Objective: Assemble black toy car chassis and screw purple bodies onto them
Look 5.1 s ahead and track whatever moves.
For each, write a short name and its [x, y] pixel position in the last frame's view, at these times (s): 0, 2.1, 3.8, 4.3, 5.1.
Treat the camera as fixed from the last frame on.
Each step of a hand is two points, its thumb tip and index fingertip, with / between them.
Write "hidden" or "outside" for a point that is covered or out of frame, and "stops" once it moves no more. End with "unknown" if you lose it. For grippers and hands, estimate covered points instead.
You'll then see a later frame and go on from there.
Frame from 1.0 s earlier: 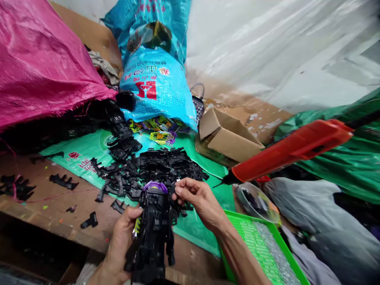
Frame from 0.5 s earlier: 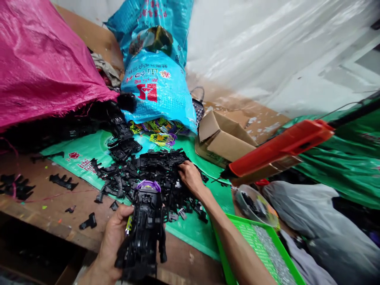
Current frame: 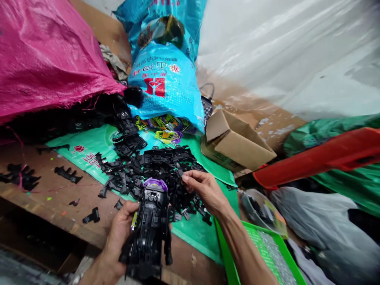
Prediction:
black toy car chassis with purple body: [150, 230] [122, 238] [141, 277] outside [176, 276]
small black plastic bumper plate: hidden hidden [174, 202] [184, 234] [176, 242]
left hand: [143, 205]/[160, 202] [86, 276]/[93, 269] [135, 232]/[145, 205] [158, 243]/[168, 226] [169, 250]/[177, 225]
right hand: [182, 176]/[181, 181] [134, 179]/[133, 183] [177, 200]/[175, 190] [182, 229]/[176, 218] [178, 243]/[178, 242]

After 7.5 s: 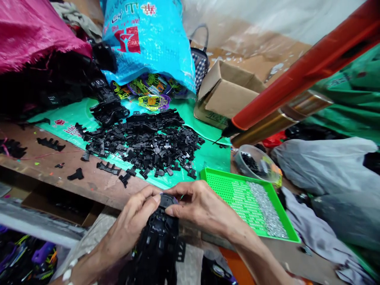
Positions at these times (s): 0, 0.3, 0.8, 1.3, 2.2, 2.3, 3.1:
black toy car chassis with purple body: [157, 244] [156, 242] [152, 240] [152, 241] [148, 239] [148, 240] [142, 236]
small black plastic bumper plate: [167, 201] [166, 199] [164, 194] [165, 195] [161, 193] [161, 193] [157, 190]
left hand: [161, 192]/[167, 203] [160, 192]/[167, 201] [157, 187]/[163, 195] [159, 187]/[163, 196] [155, 184]/[156, 197] [156, 185]/[155, 198] [154, 184]/[154, 192]
right hand: [168, 210]/[163, 202] [167, 207]/[164, 204] [171, 196]/[161, 194] [170, 203]/[166, 197] [167, 200]/[161, 201] [166, 204]/[161, 202] [162, 196]/[157, 195]

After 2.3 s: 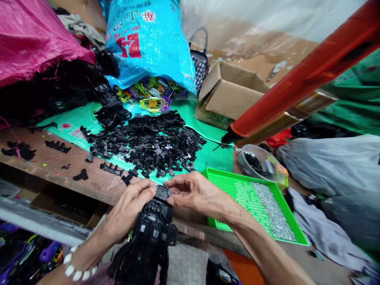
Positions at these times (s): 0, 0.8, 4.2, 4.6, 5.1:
red electric screwdriver: [303, 75] [303, 75] outside outside [372, 144]
right hand: [167, 203]/[161, 201] [161, 194]/[158, 194] [298, 150]/[320, 149] [293, 150]/[312, 154] [284, 149]/[298, 152]

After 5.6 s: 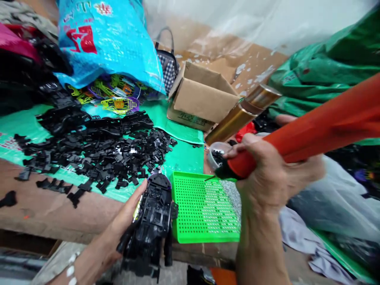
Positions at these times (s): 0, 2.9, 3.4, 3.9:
red electric screwdriver: [312, 132] [308, 143] [288, 151] [229, 148]
right hand: [246, 133]/[275, 122] [233, 154]/[249, 148] [256, 137]/[285, 121] [195, 148]/[213, 127]

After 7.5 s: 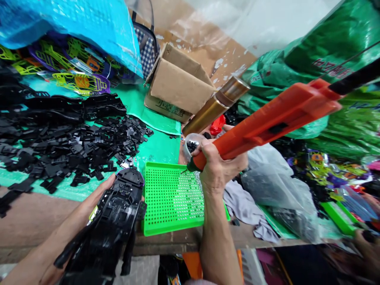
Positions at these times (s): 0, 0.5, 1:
red electric screwdriver: [264, 125] [258, 125] [231, 104]
right hand: [204, 142]/[223, 130] [204, 139]/[221, 134] [189, 87]/[222, 54]

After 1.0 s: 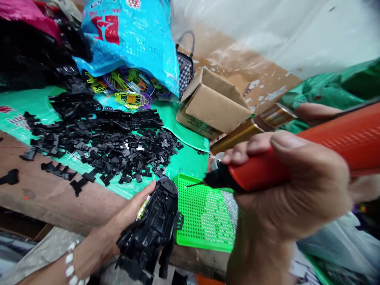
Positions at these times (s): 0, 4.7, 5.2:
red electric screwdriver: [312, 152] [246, 146] [243, 144]
right hand: [270, 133]/[300, 110] [192, 147]/[223, 124] [188, 148]/[216, 125]

